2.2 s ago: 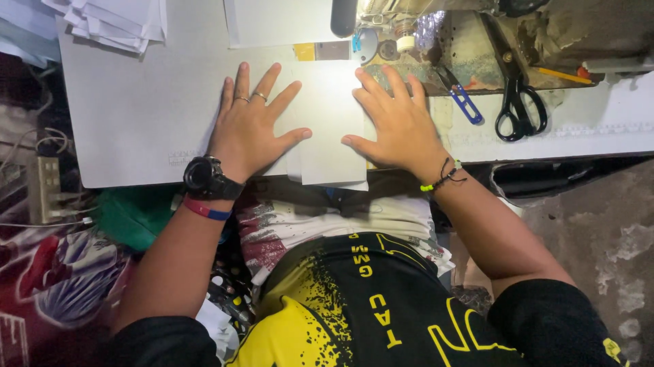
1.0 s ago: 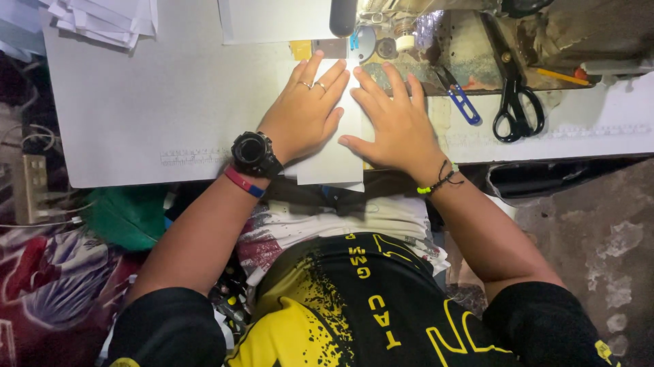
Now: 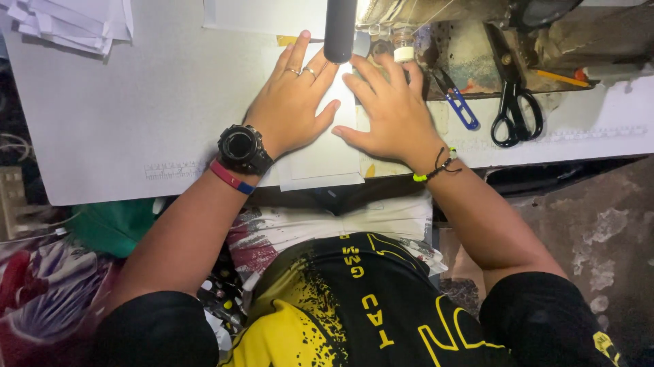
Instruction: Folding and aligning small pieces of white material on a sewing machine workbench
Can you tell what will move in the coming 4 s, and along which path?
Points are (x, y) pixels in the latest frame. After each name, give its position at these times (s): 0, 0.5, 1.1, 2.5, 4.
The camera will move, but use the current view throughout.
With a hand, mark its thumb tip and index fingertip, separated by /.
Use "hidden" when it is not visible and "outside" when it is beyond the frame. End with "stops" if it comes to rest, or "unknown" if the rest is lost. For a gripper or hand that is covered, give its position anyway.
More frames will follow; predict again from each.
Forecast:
white rectangular fabric piece: (319, 115) (319, 115) (322, 111) (317, 104) (312, 66)
left hand: (335, 100)/(343, 59) (337, 101)/(338, 58) (338, 99)/(340, 53) (292, 168)/(273, 85) (337, 109)/(340, 80)
right hand: (335, 131)/(349, 83) (549, 61)/(556, 60) (552, 95)/(569, 73) (345, 186)/(347, 163) (344, 159)/(345, 132)

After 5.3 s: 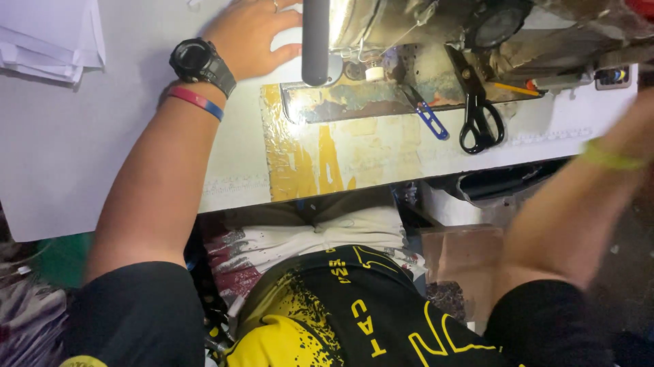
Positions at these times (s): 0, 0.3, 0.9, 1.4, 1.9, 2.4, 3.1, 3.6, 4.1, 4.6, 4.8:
white rectangular fabric piece: (281, 31) (280, 32) (277, 36) (259, 88) (266, 113) (266, 113) (266, 113) (266, 113) (266, 116) (266, 117) (268, 111)
white rectangular fabric piece: hidden hidden hidden (160, 121) (203, 162) (174, 169) (161, 171) (63, 14) (99, 67) stops
blue thread snips: (426, 113) (426, 113) (426, 113) (426, 113) (423, 114) (238, 135) (221, 131) (424, 121) (422, 129) stops
left hand: (299, 50)/(306, 28) (300, 52)/(309, 28) (298, 51)/(306, 33) (310, 97)/(274, 60) (161, 122)/(112, 110) (123, 112)/(97, 97) (107, 114)/(76, 93) outside (216, 112)/(183, 92) (270, 123)/(283, 115) (289, 131)/(297, 114)

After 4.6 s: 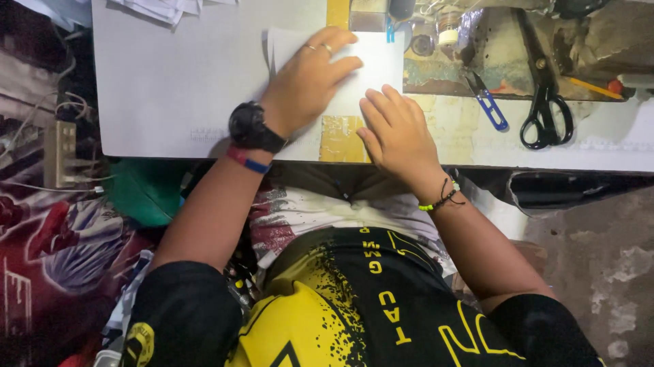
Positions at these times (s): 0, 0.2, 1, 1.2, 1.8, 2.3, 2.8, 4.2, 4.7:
white rectangular fabric piece: (339, 65) (339, 64) (339, 68) (337, 65) (337, 64) (339, 62) (337, 66) (326, 25) outside
left hand: (342, 71)/(355, 65) (355, 87)/(366, 71) (362, 110)/(354, 110) (365, 110)/(356, 109) (360, 91)/(359, 92) (359, 95)/(372, 94) (368, 99)/(378, 95) (365, 63)/(383, 57) (355, 44)/(377, 40)
right hand: (361, 130)/(364, 103) (360, 141)/(367, 111) (380, 122)/(387, 114) (384, 110)/(388, 111) (386, 93)/(392, 93) (407, 100)/(402, 94) (393, 118)/(393, 101) (387, 90)/(394, 61) (395, 67)/(403, 39)

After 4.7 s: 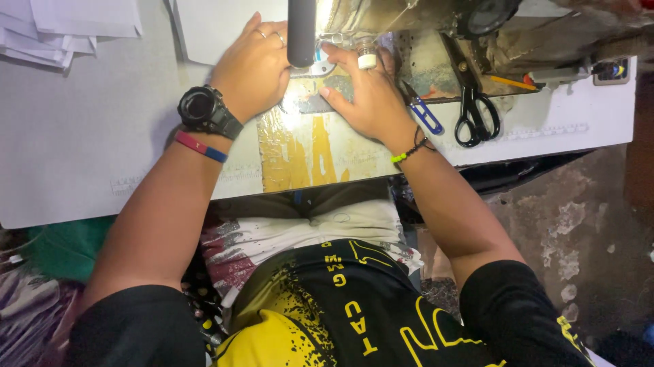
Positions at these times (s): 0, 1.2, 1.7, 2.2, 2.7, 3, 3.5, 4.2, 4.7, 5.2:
white rectangular fabric piece: (240, 24) (245, 25) (246, 18) (282, 97) (292, 102) (295, 105) stops
left hand: (281, 67)/(303, 60) (286, 62)/(309, 57) (285, 59)/(308, 58) (260, 102)/(224, 80) (286, 135)/(231, 97) (282, 151)/(243, 111) (317, 123)/(305, 75) (323, 142)/(313, 87) (328, 149)/(330, 106) (328, 147)/(322, 107)

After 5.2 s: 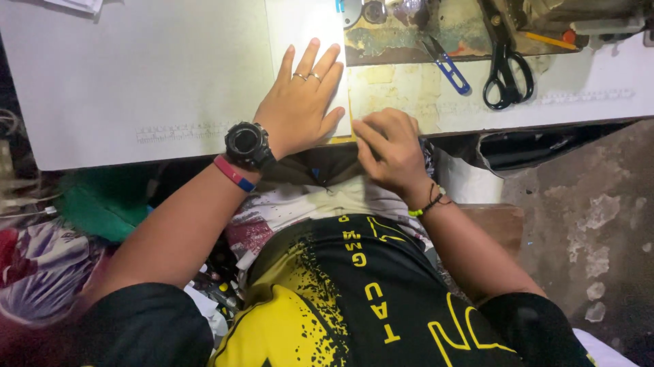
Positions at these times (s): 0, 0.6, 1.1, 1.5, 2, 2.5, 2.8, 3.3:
white rectangular fabric piece: (309, 65) (307, 63) (306, 62) (305, 58) (303, 22) stops
left hand: (344, 109)/(339, 66) (346, 102)/(337, 56) (342, 105)/(333, 61) (340, 101)/(330, 59) (337, 66)/(327, 27) (311, 76)/(336, 73) (318, 77)/(332, 77) (326, 93)/(335, 85)
right hand: (359, 136)/(354, 126) (351, 147)/(346, 132) (354, 148)/(345, 136) (351, 148)/(344, 129) (352, 110)/(343, 98) (369, 92)/(348, 89) (363, 86)/(344, 81) (354, 95)/(342, 81)

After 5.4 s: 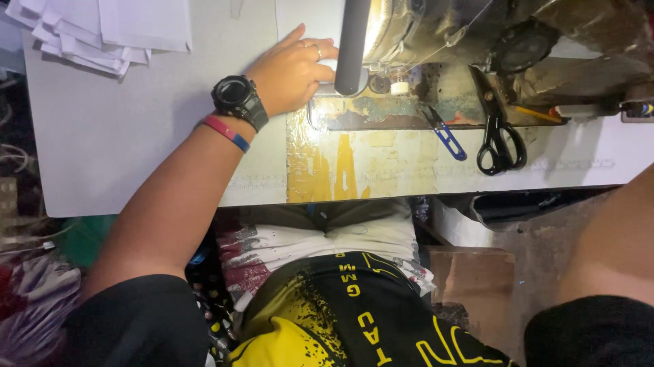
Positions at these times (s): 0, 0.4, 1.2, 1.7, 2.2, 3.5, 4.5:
white rectangular fabric piece: (310, 31) (289, 112) (284, 106) (284, 90) (282, 58) (277, 37) hidden
left hand: (315, 75)/(333, 87) (324, 104)/(341, 89) (323, 105)/(341, 88) (321, 89)/(327, 80) (317, 57)/(333, 45) (315, 38)/(327, 13) outside
right hand: (641, 127)/(621, 129) (484, 141)/(472, 140) (344, 161)/(345, 146) (339, 144)/(345, 129) (338, 123)/(344, 99) (538, 131)/(577, 117) (291, 199)/(288, 200)

